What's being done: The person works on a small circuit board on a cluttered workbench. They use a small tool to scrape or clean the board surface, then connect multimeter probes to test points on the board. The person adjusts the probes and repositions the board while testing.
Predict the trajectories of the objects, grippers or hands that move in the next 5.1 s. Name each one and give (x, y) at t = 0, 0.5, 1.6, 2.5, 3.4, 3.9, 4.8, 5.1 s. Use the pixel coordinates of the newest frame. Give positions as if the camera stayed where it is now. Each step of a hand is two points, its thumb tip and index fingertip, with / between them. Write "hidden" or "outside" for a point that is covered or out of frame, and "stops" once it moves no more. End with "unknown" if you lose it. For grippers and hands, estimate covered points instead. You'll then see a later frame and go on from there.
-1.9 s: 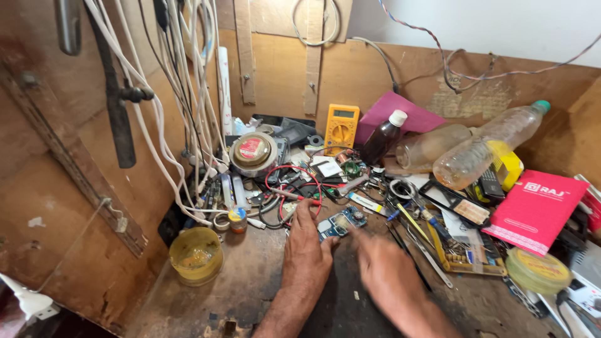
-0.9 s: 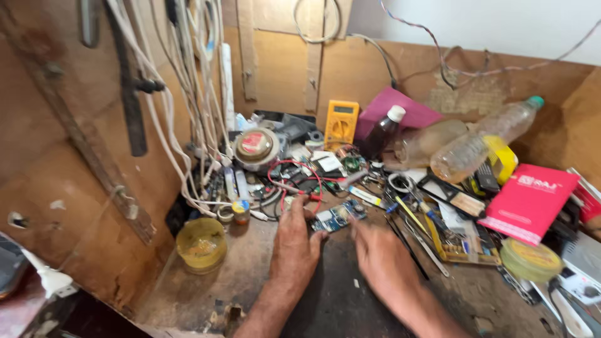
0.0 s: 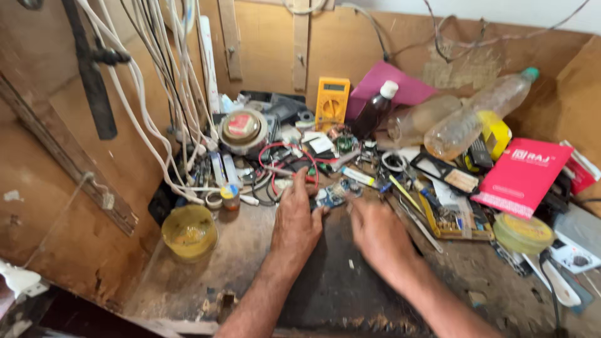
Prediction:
small cleaning toothbrush: (349, 196) (343, 193) (346, 208) (349, 195) (344, 209) (358, 198) (348, 203) (353, 199)
left hand: (323, 209)/(304, 169) (325, 209)/(311, 173) (323, 209)/(312, 184) stops
right hand: (351, 215)/(345, 200) (347, 205)/(344, 193) (351, 218)/(347, 203) (351, 209)/(347, 194) (350, 221)/(345, 206) (360, 216)/(358, 203) (352, 213)/(346, 196) (355, 216)/(351, 196)

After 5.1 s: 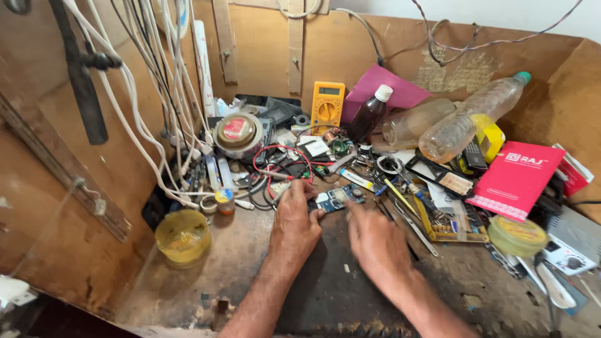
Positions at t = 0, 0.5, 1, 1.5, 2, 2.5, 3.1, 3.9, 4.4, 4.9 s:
small cleaning toothbrush: (349, 203) (352, 201) (341, 208) (354, 201) (341, 208) (352, 199) (350, 202) (349, 194) (336, 199) (342, 190)
right hand: (351, 220)/(347, 199) (353, 217)/(350, 205) (347, 220)/(342, 206) (355, 217)/(353, 206) (345, 219)/(341, 206) (355, 218)/(353, 205) (355, 222)/(351, 208) (352, 212)/(350, 201) (342, 211)/(338, 198) (347, 206)/(344, 192)

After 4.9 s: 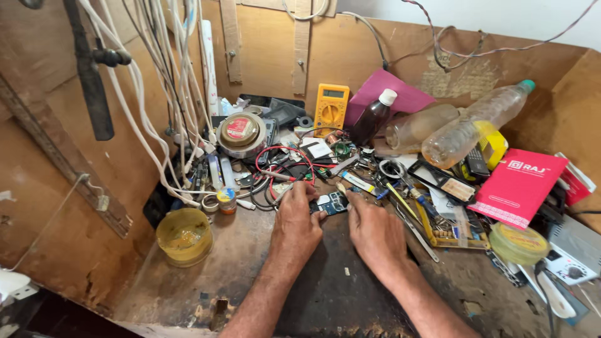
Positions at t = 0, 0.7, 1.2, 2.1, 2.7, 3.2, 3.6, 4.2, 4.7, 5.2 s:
small cleaning toothbrush: (347, 193) (342, 214) (353, 204) (338, 210) (346, 205) (341, 201) (340, 200) (339, 203) (353, 204) (346, 214)
right hand: (352, 209)/(349, 195) (348, 226)/(344, 210) (356, 220)/(352, 207) (345, 222)/(339, 205) (349, 216)/(345, 202) (347, 210)/(343, 198) (347, 210)/(343, 199) (346, 214)/(341, 197) (354, 218)/(352, 205) (351, 226)/(347, 212)

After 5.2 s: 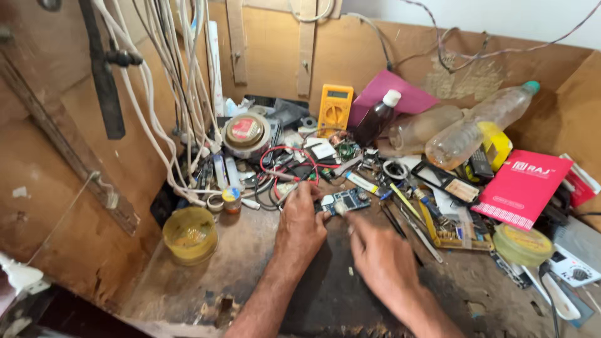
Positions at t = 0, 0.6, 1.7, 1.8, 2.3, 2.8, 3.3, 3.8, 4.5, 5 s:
small cleaning toothbrush: (347, 216) (352, 215) (362, 217) (382, 206) (355, 216) (349, 205) (356, 218) (341, 217) (354, 203) (344, 205)
right hand: (352, 228)/(348, 214) (357, 225)/(354, 212) (364, 219)/(362, 209) (374, 210)/(373, 202) (357, 222)/(353, 208) (358, 220)/(357, 211) (355, 224)/(355, 210) (348, 230)/(343, 212) (354, 216)/(353, 206) (349, 216)/(346, 204)

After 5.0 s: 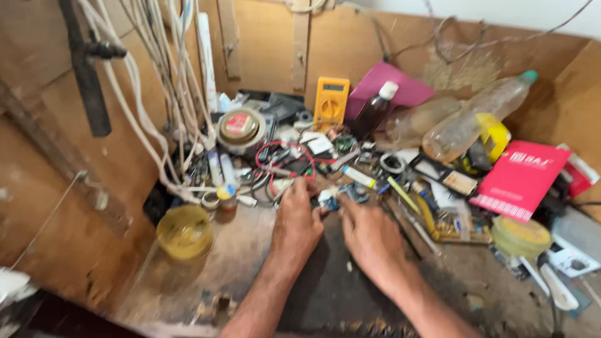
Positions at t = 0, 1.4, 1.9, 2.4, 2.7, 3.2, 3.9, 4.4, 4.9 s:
small cleaning toothbrush: (341, 198) (359, 195) (360, 197) (351, 205) (347, 208) (341, 208) (353, 219) (339, 193) (344, 209)
right hand: (347, 210)/(343, 197) (357, 212)/(356, 200) (358, 216)/(357, 200) (355, 217)/(353, 202) (351, 216)/(345, 202) (346, 218)/(342, 203) (354, 225)/(349, 218) (341, 208)/(340, 194) (349, 221)/(346, 209)

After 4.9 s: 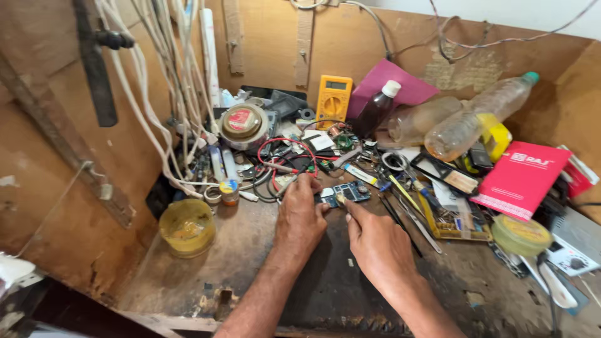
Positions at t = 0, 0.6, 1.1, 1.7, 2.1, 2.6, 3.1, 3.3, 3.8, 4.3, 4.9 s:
small cleaning toothbrush: (347, 206) (349, 200) (366, 199) (354, 219) (353, 194) (349, 200) (345, 191) (372, 197) (355, 194) (356, 202) (427, 214)
right hand: (352, 217)/(348, 206) (353, 213)/(350, 201) (364, 212)/(362, 199) (361, 233)/(353, 216) (354, 208)/(353, 194) (353, 215)/(350, 194) (355, 209)/(353, 196) (369, 207)/(366, 200) (359, 208)/(359, 195) (355, 217)/(355, 201) (420, 215)/(432, 210)

